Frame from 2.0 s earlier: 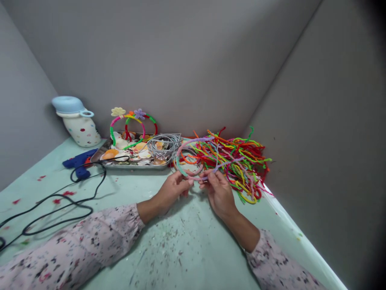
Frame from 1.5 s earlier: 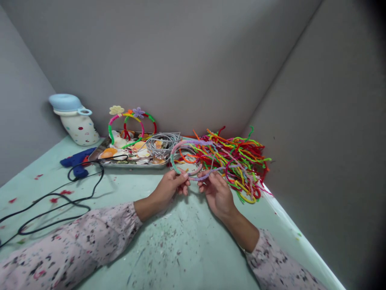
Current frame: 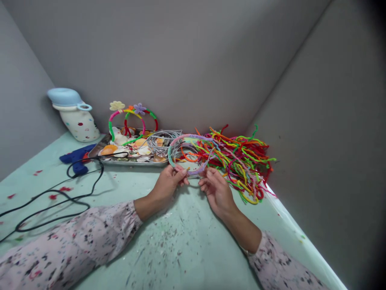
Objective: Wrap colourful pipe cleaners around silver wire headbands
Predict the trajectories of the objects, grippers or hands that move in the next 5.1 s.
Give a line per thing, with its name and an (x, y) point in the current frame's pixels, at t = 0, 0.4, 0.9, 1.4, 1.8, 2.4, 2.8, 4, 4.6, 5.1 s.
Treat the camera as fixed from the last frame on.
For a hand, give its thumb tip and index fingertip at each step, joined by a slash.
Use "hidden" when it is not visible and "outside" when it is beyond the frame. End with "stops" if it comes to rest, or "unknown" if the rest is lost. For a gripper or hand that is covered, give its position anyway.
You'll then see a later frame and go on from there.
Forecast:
wire headband wrapped in pastel pipe cleaners: (189, 155) (192, 157) (192, 159) (191, 159) (191, 160) (192, 160) (193, 162) (190, 166) stops
left hand: (189, 170)/(185, 174) (189, 171)/(185, 174) (189, 173)/(184, 176) (196, 179)/(192, 175) (194, 178)/(191, 179) (193, 177)/(189, 178) (196, 178)/(192, 177) (195, 184)/(199, 181) (194, 182)/(197, 182) (192, 182)/(195, 182)
right hand: (206, 172)/(206, 171) (202, 173)/(203, 173) (202, 173)/(203, 177) (203, 174)/(203, 177) (204, 174)/(205, 178) (204, 175)/(203, 177) (203, 175)/(203, 177) (202, 175)/(198, 179) (201, 176)/(197, 180) (202, 176)/(202, 182)

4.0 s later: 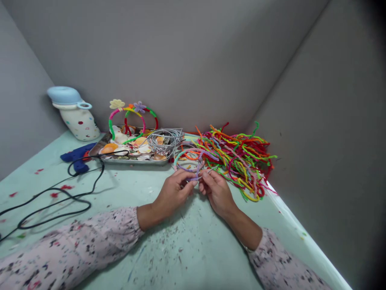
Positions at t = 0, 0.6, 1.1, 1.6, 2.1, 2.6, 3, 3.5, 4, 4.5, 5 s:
left hand: (196, 182)/(199, 179) (195, 179)/(198, 179) (193, 179)/(195, 179) (193, 181)/(197, 182) (192, 178)/(196, 181) (190, 179)/(194, 182) (191, 181)/(196, 184) (190, 179)/(194, 179) stops
right hand: (203, 173)/(199, 177) (202, 173)/(198, 178) (203, 173)/(202, 180) (198, 177)/(197, 178) (197, 179)/(197, 181) (197, 181)/(195, 188) (199, 175)/(194, 188) (197, 184)/(193, 190) (194, 182)/(194, 194) (193, 183)/(191, 189) (195, 180)/(191, 180)

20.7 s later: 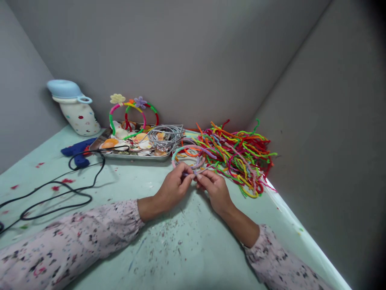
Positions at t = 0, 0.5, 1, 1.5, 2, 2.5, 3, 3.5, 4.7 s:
right hand: (198, 175)/(196, 180) (198, 174)/(198, 179) (197, 174)/(197, 178) (198, 175)/(197, 176) (198, 176)/(197, 175) (200, 172)/(199, 172) (200, 171)/(200, 176) (200, 171)/(199, 176) (199, 174)/(197, 174)

